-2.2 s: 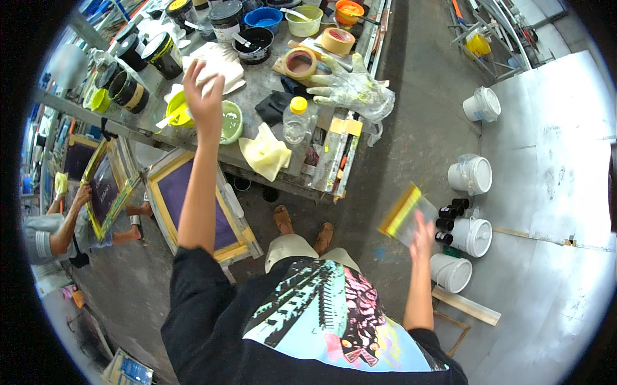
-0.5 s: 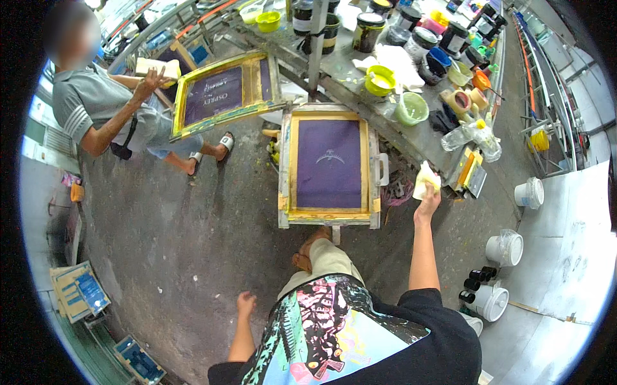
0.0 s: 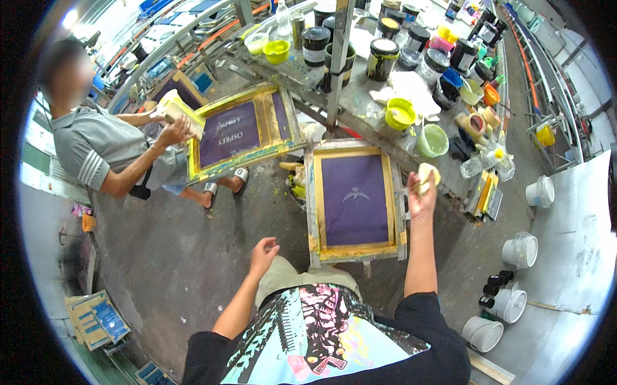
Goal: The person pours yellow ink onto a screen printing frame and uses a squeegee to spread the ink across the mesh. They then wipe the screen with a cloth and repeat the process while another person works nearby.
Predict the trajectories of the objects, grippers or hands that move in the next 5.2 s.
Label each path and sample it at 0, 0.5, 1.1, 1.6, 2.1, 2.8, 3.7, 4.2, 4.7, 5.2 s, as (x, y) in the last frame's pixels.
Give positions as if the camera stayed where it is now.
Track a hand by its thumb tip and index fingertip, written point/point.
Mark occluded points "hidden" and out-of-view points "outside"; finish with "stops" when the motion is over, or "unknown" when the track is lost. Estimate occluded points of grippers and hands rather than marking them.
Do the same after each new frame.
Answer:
pale yellow cloth: (427, 177) (391, 120) hidden hidden hidden hidden hidden hidden hidden (339, 56)
left hand: (278, 248)/(275, 240) (364, 54)/(346, 29) (368, 66)/(357, 50) (364, 68)/(354, 51) (363, 64)/(352, 49) stops
right hand: (432, 173)/(424, 171) (384, 120)/(386, 115) (351, 70)/(346, 71) (345, 81)/(343, 81) (348, 74)/(351, 73) (343, 65)/(347, 68) (348, 64)/(349, 66) (342, 62)/(344, 64) (343, 61)/(344, 61) (338, 61)/(337, 55)

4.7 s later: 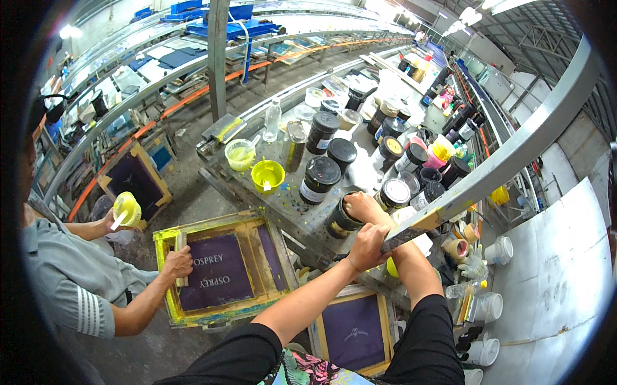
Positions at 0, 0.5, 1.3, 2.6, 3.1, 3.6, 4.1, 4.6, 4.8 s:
pale yellow cloth: hidden (350, 205) (397, 293) (367, 323) (363, 317) (349, 322) (383, 357) (371, 357) (373, 319)
left hand: (396, 248)/(389, 229) (397, 247)/(390, 229) (396, 238)/(388, 221) (380, 236)/(370, 221) (314, 304)/(300, 297) stops
right hand: (350, 205)/(349, 203) (349, 212)/(346, 200) (404, 283)/(403, 277) (362, 325)/(372, 314) (360, 318)/(360, 312) (350, 323)/(351, 317) (390, 360)/(384, 360) (376, 363)/(367, 358) (376, 324)/(373, 315)

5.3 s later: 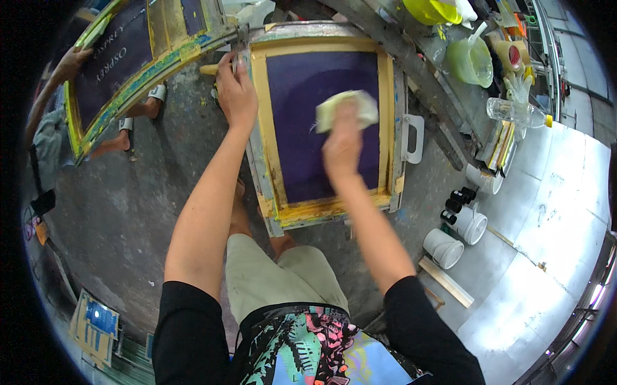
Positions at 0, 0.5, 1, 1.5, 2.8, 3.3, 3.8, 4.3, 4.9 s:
pale yellow cloth: (346, 111) (286, 70) (351, 168) (285, 147) (294, 195) (298, 208) (374, 193) (370, 185) (315, 198)
left hand: (242, 61)/(231, 51) (229, 61)/(240, 69) (230, 67)/(240, 76) (229, 65)/(228, 67) (229, 62)/(224, 62) (232, 61)/(227, 61) (232, 64)/(227, 66) (231, 63)/(228, 65) (234, 62)/(232, 64)
right hand: (338, 129)/(335, 106) (274, 83)/(269, 65) (353, 177)/(352, 157) (286, 170)/(273, 151) (298, 215)/(290, 211) (304, 220)/(295, 212) (379, 195)/(375, 184) (373, 197)/(372, 185) (330, 204)/(322, 196)

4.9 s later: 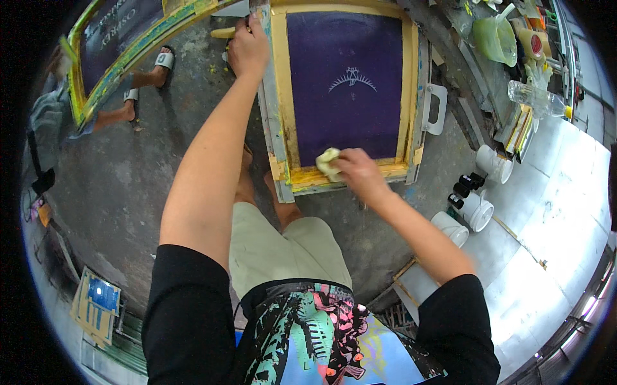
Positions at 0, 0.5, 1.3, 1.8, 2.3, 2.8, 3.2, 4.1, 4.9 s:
pale yellow cloth: (330, 164) (285, 81) (281, 16) (393, 142) (392, 114) (302, 180) (388, 168) (290, 176) (282, 94)
left hand: (254, 17)/(250, 21) (255, 17)/(251, 22) (245, 18)/(243, 24) (254, 21)/(250, 23) (251, 17)/(247, 20) (253, 15)/(249, 20) (250, 15)/(245, 17) (264, 18)/(266, 28) (184, 213)/(191, 220)
right hand: (345, 171)/(338, 162) (296, 94)/(289, 85) (300, 27)/(294, 18) (399, 156)/(394, 137) (404, 128)/(397, 111) (321, 184)/(311, 176) (398, 169)/(392, 165) (296, 181)/(298, 171) (288, 99)/(292, 90)

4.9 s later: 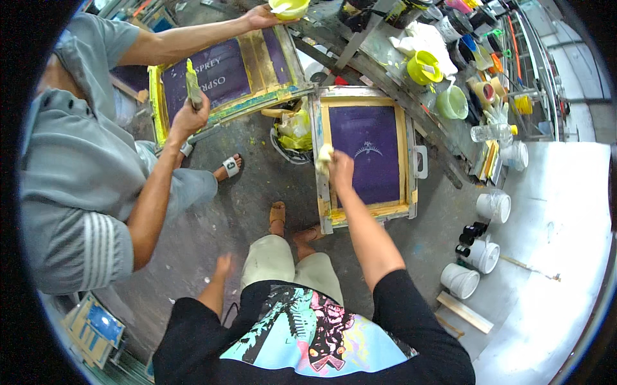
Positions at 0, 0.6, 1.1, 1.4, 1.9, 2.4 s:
metal-handled squeegee with yellow blade: (494, 163) (494, 163) (494, 163) (494, 163) (494, 163) (513, 191)
pale yellow cloth: (325, 159) (410, 190) (439, 298) (450, 312) (493, 266) (517, 206)
left hand: (227, 250)/(231, 257) (236, 218)/(238, 218) (438, 212)/(432, 216) (487, 197)/(473, 197) (484, 168)/(485, 173) (506, 191)/(503, 190)
right hand: (329, 162)/(332, 157) (418, 192)/(411, 180) (442, 303)/(445, 295) (451, 316)/(455, 309) (495, 270)/(497, 264) (523, 209)/(520, 202)

